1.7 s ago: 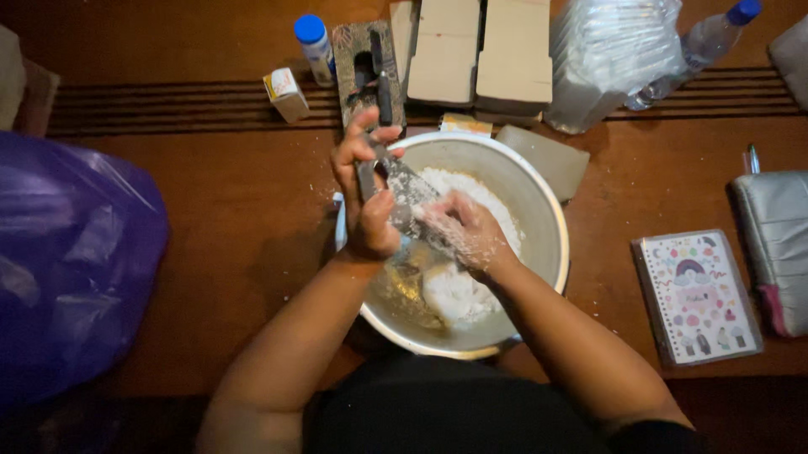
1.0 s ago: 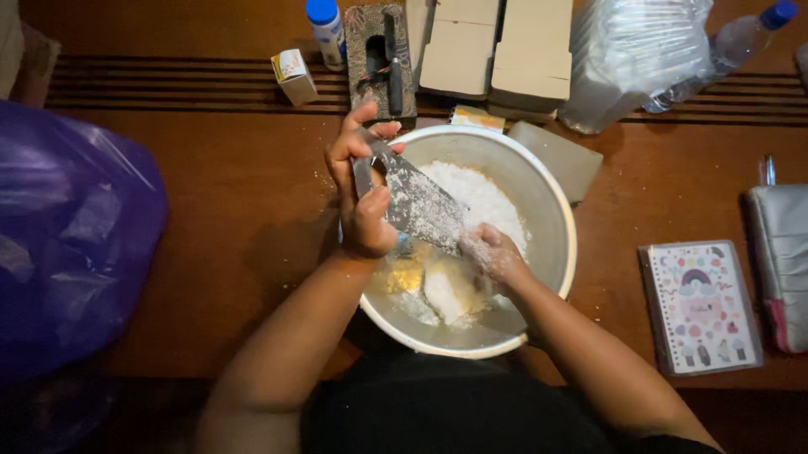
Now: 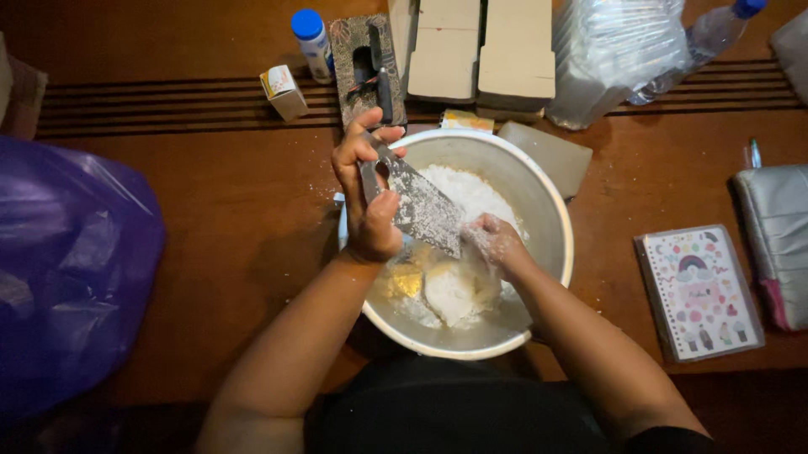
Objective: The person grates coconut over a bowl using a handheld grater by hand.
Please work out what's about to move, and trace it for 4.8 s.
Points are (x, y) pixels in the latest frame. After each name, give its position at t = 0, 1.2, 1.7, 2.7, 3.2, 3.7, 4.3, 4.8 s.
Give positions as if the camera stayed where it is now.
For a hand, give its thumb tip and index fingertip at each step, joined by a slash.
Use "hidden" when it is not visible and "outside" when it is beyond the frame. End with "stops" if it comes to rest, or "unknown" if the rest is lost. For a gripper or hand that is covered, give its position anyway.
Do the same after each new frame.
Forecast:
metal handheld grater: (414, 202) (400, 186) (403, 188) (412, 199) (411, 200) (411, 198) (412, 205) (417, 198)
small white coconut piece: (470, 236) (412, 204) (426, 214) (442, 205) (443, 200) (463, 225) stops
left hand: (394, 193)/(375, 146) (384, 188)/(365, 142) (389, 197)/(368, 151) (393, 202)/(371, 158) (386, 197)/(364, 152) (380, 189)/(357, 142) (384, 194)/(360, 149) (400, 196)/(379, 147)
right hand: (458, 226)/(462, 231) (432, 214)/(439, 215) (435, 223)/(445, 225) (439, 208)/(449, 211) (436, 202)/(447, 206) (462, 230)/(458, 218) (452, 219)/(460, 227) (451, 225)/(454, 236)

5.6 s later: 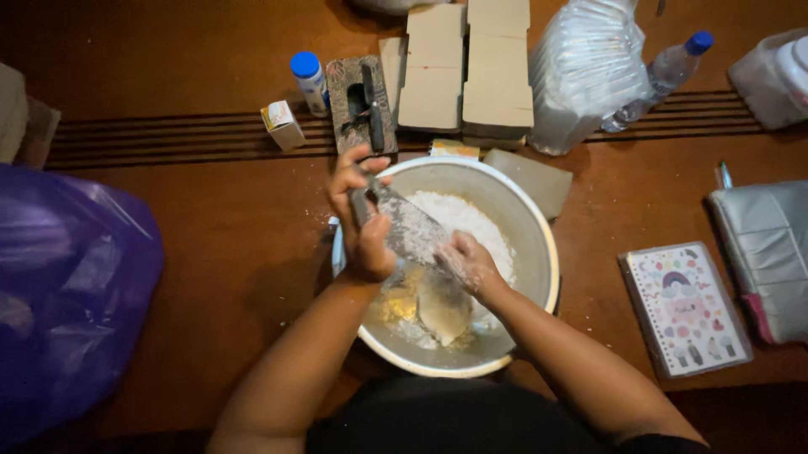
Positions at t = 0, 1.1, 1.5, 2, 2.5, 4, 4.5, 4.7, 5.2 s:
metal handheld grater: (407, 224) (409, 227) (414, 226) (413, 226) (404, 222) (411, 228) (412, 224) (396, 208) (396, 209)
small white coconut piece: (444, 252) (460, 250) (460, 242) (466, 253) (460, 242) (459, 251) (464, 256) (415, 221) (412, 222)
left hand: (384, 215)/(365, 177) (386, 221)/(366, 174) (398, 218)/(379, 175) (396, 218)/(376, 175) (385, 216)/(362, 176) (392, 223)/(364, 183) (397, 226)/(368, 186) (403, 226)/(375, 185) (403, 230)/(376, 190)
right hand: (435, 241)/(443, 248) (449, 244)/(457, 250) (447, 221)/(456, 230) (453, 240)/(455, 245) (451, 226)/(455, 232) (448, 238)/(451, 247) (453, 245)/(456, 246) (431, 237)/(435, 237) (430, 233)/(433, 238)

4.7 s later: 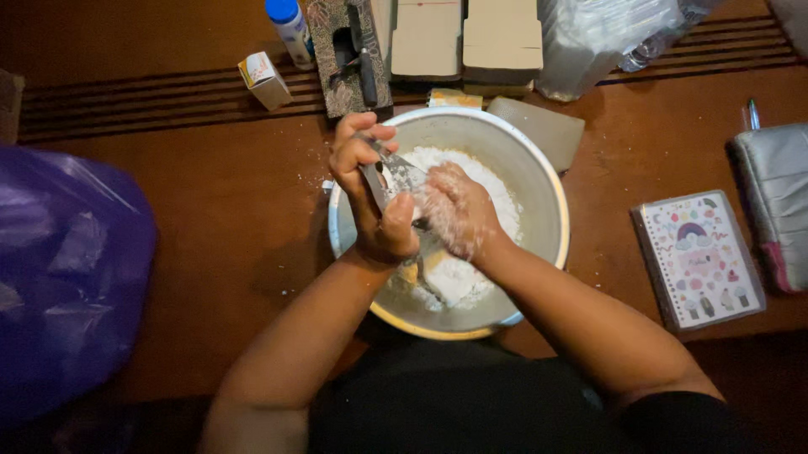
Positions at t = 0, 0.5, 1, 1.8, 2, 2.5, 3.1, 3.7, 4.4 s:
metal handheld grater: (396, 180) (397, 181) (400, 179) (408, 201) (392, 184) (390, 184) (413, 203) (408, 200) (396, 191)
small white coconut piece: (422, 190) (419, 191) (427, 192) (472, 218) (422, 198) (415, 195) (455, 207) (464, 213) (414, 186)
left hand: (404, 200)/(374, 155) (405, 204)/(375, 160) (411, 205)/(381, 162) (392, 207)/(359, 164) (401, 205)/(369, 159) (399, 209)/(365, 163) (398, 208)/(366, 161) (396, 207)/(362, 161) (405, 211)/(370, 167)
right hand: (439, 207)/(442, 207) (438, 203)/(441, 208) (440, 206)/(451, 214) (463, 208)/(467, 219) (433, 208)/(441, 213) (433, 205)/(440, 206) (451, 201)/(458, 203) (456, 199)/(465, 213) (429, 187)/(440, 195)

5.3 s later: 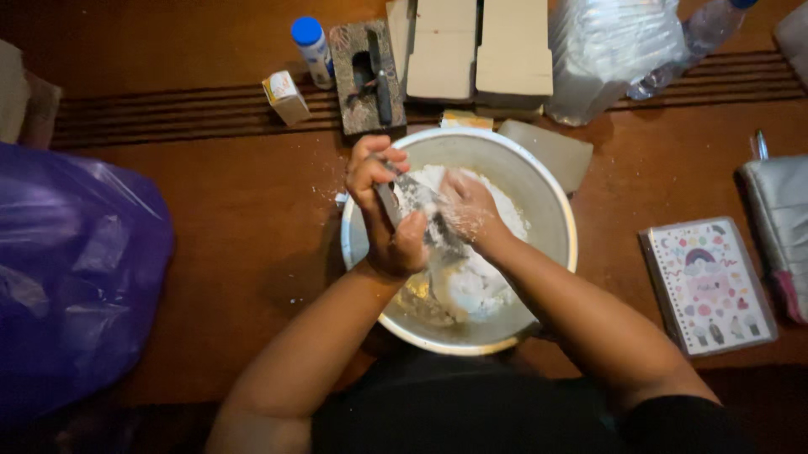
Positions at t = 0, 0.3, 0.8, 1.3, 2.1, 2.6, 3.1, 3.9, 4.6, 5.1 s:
small white coconut piece: (433, 207) (470, 217) (467, 219) (470, 225) (426, 205) (429, 203) (424, 200) (433, 208) (432, 213) (441, 219)
left hand: (415, 212)/(386, 169) (406, 213)/(374, 171) (400, 210)/(366, 167) (402, 210)/(369, 168) (415, 212)/(386, 169) (416, 214)/(389, 169) (409, 213)/(381, 164) stops
right hand: (444, 192)/(447, 198) (459, 205)/(460, 213) (459, 211)/(463, 214) (458, 217)/(461, 220) (441, 208)/(445, 216) (443, 202)/(441, 209) (432, 199)/(432, 203) (435, 201)/(433, 196) (447, 221)/(440, 213) (451, 214)/(448, 217)

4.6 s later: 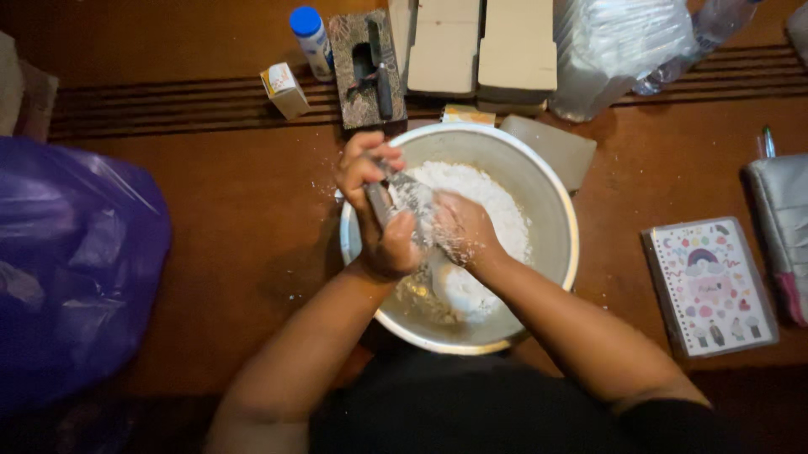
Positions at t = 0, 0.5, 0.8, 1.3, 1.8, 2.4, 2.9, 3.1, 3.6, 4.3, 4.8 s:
metal handheld grater: (407, 203) (411, 204) (404, 196) (400, 191) (402, 193) (406, 197) (416, 210) (418, 205) (416, 212) (413, 218) (411, 223)
small white coconut piece: (432, 216) (441, 222) (428, 211) (424, 205) (421, 203) (428, 203) (444, 200) (459, 204) (472, 211) (465, 197) (461, 207)
right hand: (447, 224)/(440, 216) (451, 217)/(448, 220) (442, 217)/(439, 219) (446, 222)/(441, 214) (438, 218)/(442, 220) (437, 208)/(441, 214) (447, 200)/(447, 201) (452, 192)/(452, 197) (466, 204)/(464, 212) (464, 203)/(464, 198) (451, 207)/(450, 205)

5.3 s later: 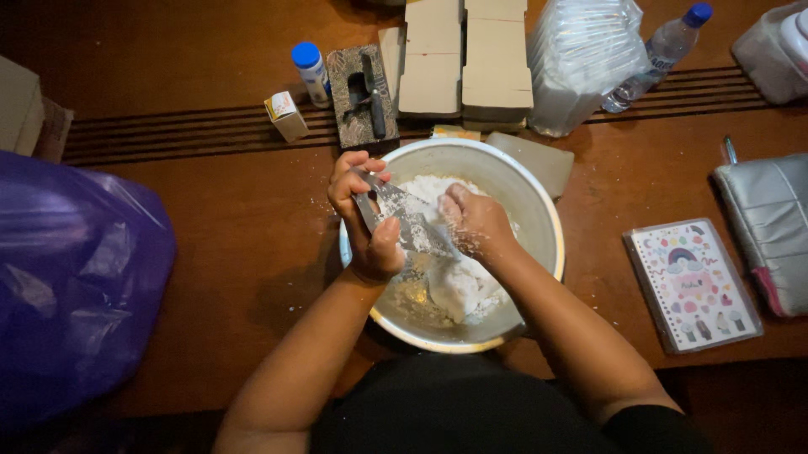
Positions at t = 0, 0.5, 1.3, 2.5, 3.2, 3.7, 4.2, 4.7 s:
small white coconut piece: (448, 208) (440, 217) (460, 233) (446, 222) (440, 219) (444, 221) (449, 231) (452, 220)
left hand: (392, 220)/(365, 181) (387, 218)/(358, 179) (387, 211)/(355, 174) (404, 204)/(376, 166) (399, 209)/(372, 168) stops
right hand: (438, 198)/(444, 198) (442, 213)/(440, 222) (456, 223)/(457, 233) (440, 218)/(454, 221) (434, 214)/(447, 212) (440, 214)/(451, 217) (440, 221)/(451, 224) (445, 214)/(456, 220)

